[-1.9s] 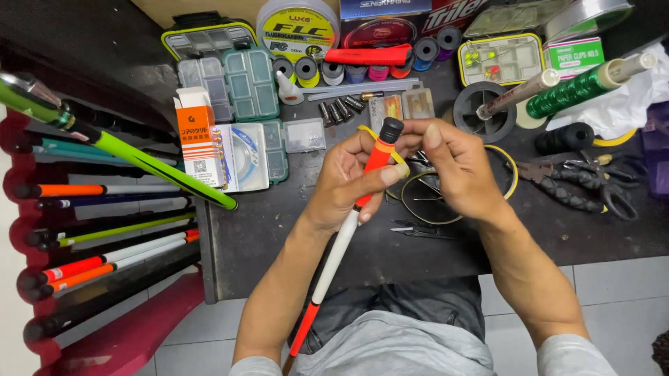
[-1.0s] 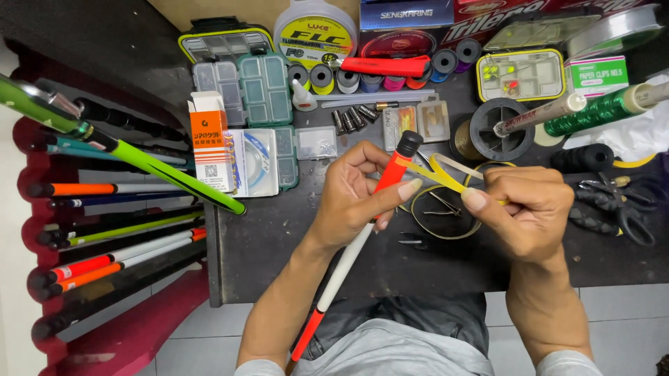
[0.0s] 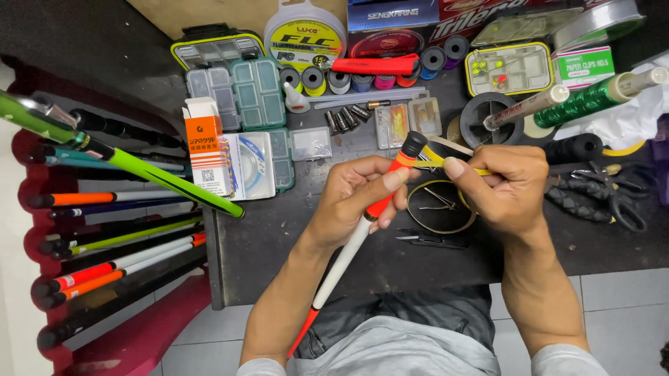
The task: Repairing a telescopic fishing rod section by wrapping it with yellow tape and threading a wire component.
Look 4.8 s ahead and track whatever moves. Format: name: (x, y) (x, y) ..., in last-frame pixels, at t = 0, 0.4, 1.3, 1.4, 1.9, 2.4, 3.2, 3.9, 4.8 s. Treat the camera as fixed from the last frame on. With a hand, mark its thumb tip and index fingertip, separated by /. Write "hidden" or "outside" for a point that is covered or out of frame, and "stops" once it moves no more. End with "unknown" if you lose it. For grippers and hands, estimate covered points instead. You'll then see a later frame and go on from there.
black rod end cap: (414, 144) (403, 135) (415, 141) (418, 142) (406, 134) (415, 144) (419, 151) (414, 146) (407, 143)
left hand: (399, 177)/(418, 177) (407, 176)/(393, 157) (402, 181)/(406, 151) (400, 177)/(408, 153) (404, 178)/(396, 144) (401, 182)/(411, 155) (405, 184)/(415, 177) (406, 181)/(409, 170) (403, 183)/(405, 173)
right hand: (451, 159)/(467, 189) (444, 159)/(471, 193) (442, 158)/(468, 191) (441, 160)/(469, 191) (446, 165)/(472, 199) (444, 163)/(474, 196) (440, 170)/(468, 199) (443, 168)/(473, 200) (444, 163)/(478, 195)

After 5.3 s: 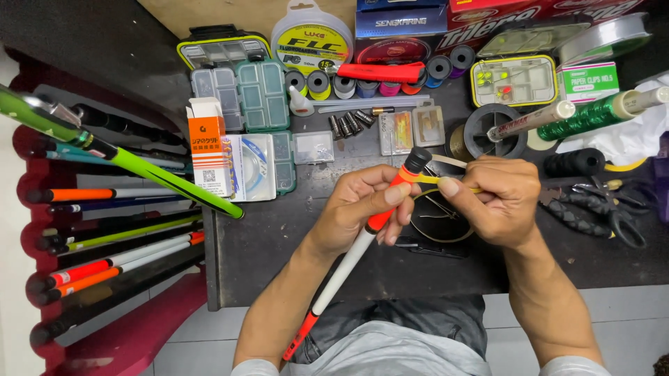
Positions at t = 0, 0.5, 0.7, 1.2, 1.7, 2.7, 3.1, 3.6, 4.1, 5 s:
orange and white telescopic fishing rod: (350, 259) (348, 263) (348, 267) (346, 270) (347, 271) (345, 271) (345, 269) (347, 276) (344, 308) (334, 349)
thin yellow tape roll: (444, 172) (442, 172) (436, 175) (433, 184) (435, 187) (436, 189) (438, 190) (443, 204) (451, 247) (449, 277)
black thread snips: (432, 249) (432, 249) (432, 249) (432, 249) (432, 249) (432, 249) (432, 249) (432, 249) (431, 257) (491, 258)
black rod end cap: (417, 160) (416, 161) (407, 163) (406, 165) (403, 163) (404, 165) (403, 163) (402, 164) (405, 201) (402, 243)
left hand: (401, 188)/(418, 189) (403, 189)/(417, 195) (403, 184)/(412, 202) (412, 184)/(408, 209) (414, 187)/(406, 173) (417, 191)/(413, 183) (415, 189)/(415, 181) (419, 190)/(413, 190) (421, 234)/(420, 223) (420, 273)/(418, 268)
right hand: (442, 177)/(473, 209) (434, 177)/(463, 206) (431, 181)/(460, 209) (439, 194)/(424, 200) (457, 164)/(419, 182) (455, 154)/(420, 179) (460, 148)/(423, 173) (492, 182)/(481, 173) (435, 258)/(442, 246) (489, 269)/(477, 244)

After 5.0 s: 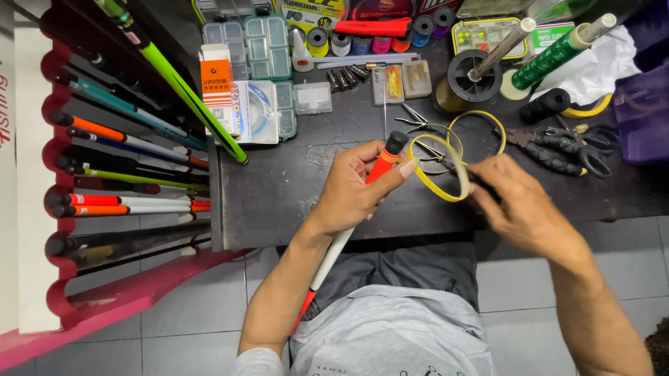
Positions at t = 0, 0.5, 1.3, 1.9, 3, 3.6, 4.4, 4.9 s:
orange and white telescopic fishing rod: (337, 244) (331, 258) (341, 259) (337, 246) (336, 231) (335, 234) (347, 241) (358, 294)
thin yellow tape roll: (438, 168) (429, 184) (438, 188) (423, 169) (438, 152) (465, 152) (458, 151) (458, 151)
black thread snips: (476, 180) (544, 124) (441, 156) (498, 113) (422, 184) (428, 187) stops
black rod end cap: (396, 142) (391, 153) (412, 159) (393, 147) (383, 137) (390, 138) (407, 151) (421, 219)
left hand: (412, 166)/(411, 167) (409, 180)/(406, 182) (426, 182)/(411, 189) (411, 173)/(398, 181) (367, 142)/(378, 148) (380, 152)/(393, 159) (391, 158)/(410, 175) (407, 226)/(424, 243)
right hand: (475, 191)/(463, 170) (520, 129)/(533, 117) (432, 170)/(481, 158) (478, 129)/(493, 102) (423, 190)/(416, 181) (448, 179)/(445, 174) (434, 187)/(430, 173) (433, 218)/(406, 206)

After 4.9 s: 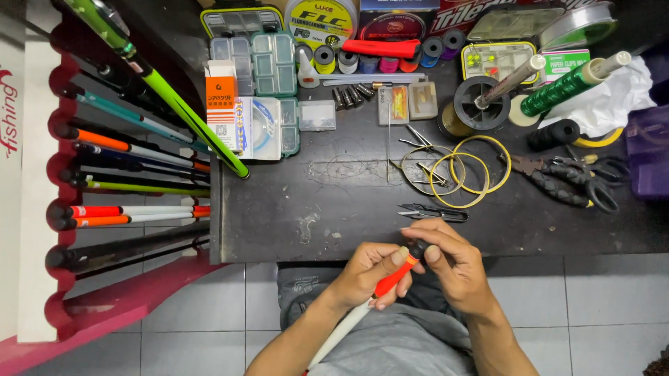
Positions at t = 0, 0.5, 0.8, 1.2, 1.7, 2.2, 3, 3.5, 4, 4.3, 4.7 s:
orange and white telescopic fishing rod: (350, 321) (360, 350) (354, 367) (337, 355) (312, 339) (308, 328) (326, 349) (324, 355) (319, 351) (316, 347) (297, 353)
black rod end cap: (418, 249) (432, 249) (430, 255) (449, 200) (373, 115) (363, 96) stops
left hand: (403, 254)/(420, 272) (420, 252)/(425, 284) (418, 259)/(425, 289) (394, 259)/(407, 271) (349, 244)/(366, 251) (341, 220)/(364, 230) (359, 248)/(373, 267) (360, 247)/(375, 265) (364, 241)/(385, 259) (360, 238)/(381, 253) (346, 286)/(356, 291)
right hand: (429, 250)/(404, 233) (440, 238)/(420, 238) (434, 241)/(419, 243) (456, 183)/(445, 183) (378, 121)/(381, 104) (365, 107)/(364, 86) (364, 242)/(356, 242) (366, 243)/(360, 237) (406, 185)/(392, 176) (397, 194)/(385, 186) (420, 183)/(415, 175)

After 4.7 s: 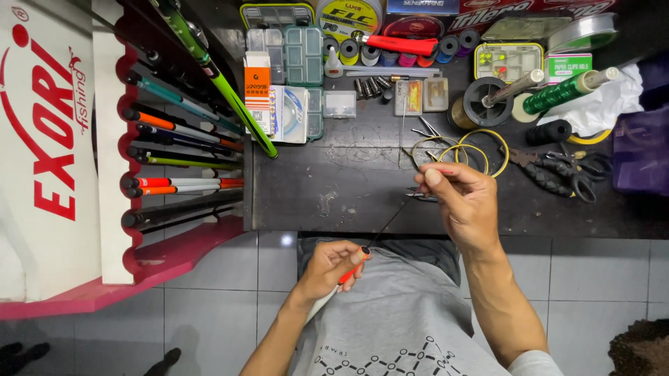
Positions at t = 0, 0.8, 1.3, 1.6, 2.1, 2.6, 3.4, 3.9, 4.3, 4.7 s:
orange and white telescopic fishing rod: (321, 302) (302, 275) (297, 270) (293, 271) (289, 275) (278, 285) (275, 278) stops
left hand: (362, 252)/(369, 257) (320, 283)/(316, 271) (314, 277)/(309, 267) (311, 278)/(306, 266) (321, 271)/(325, 263) (407, 227)/(432, 232) (420, 208)/(416, 211) (400, 203)/(407, 194) (399, 203)/(408, 192) (397, 199)/(408, 185)
right hand: (430, 172)/(426, 165) (459, 164)/(465, 157) (462, 169)/(469, 164) (456, 181)/(469, 171) (450, 193)/(464, 191) (426, 254)/(436, 251) (432, 207)/(434, 202) (420, 193)/(430, 180) (418, 193)/(441, 175) (412, 194)/(430, 187)

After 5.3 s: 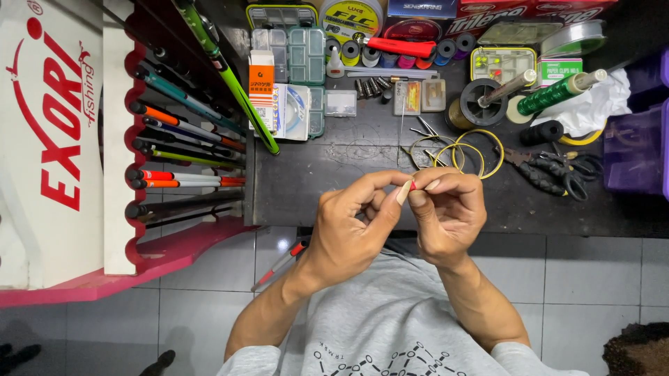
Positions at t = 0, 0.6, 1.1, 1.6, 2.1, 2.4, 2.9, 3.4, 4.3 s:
orange and white telescopic fishing rod: (280, 264) (280, 264) (281, 266) (274, 270) (271, 263) (283, 267) (282, 270) (304, 272) (371, 237)
left hand: (398, 194)/(410, 181) (400, 195)/(410, 186) (405, 182)/(414, 184) (413, 197)/(405, 172) (274, 278)/(274, 255) (287, 282)/(274, 256) (284, 271)/(286, 268) (314, 274)/(304, 280) (385, 238)/(370, 249)
right hand: (416, 191)/(435, 191) (417, 192)/(434, 190) (405, 198)/(428, 187) (390, 210)/(405, 188) (382, 217)/(378, 215) (375, 231)/(365, 231) (388, 210)/(390, 204) (407, 172)/(409, 162) (440, 191)/(421, 188)

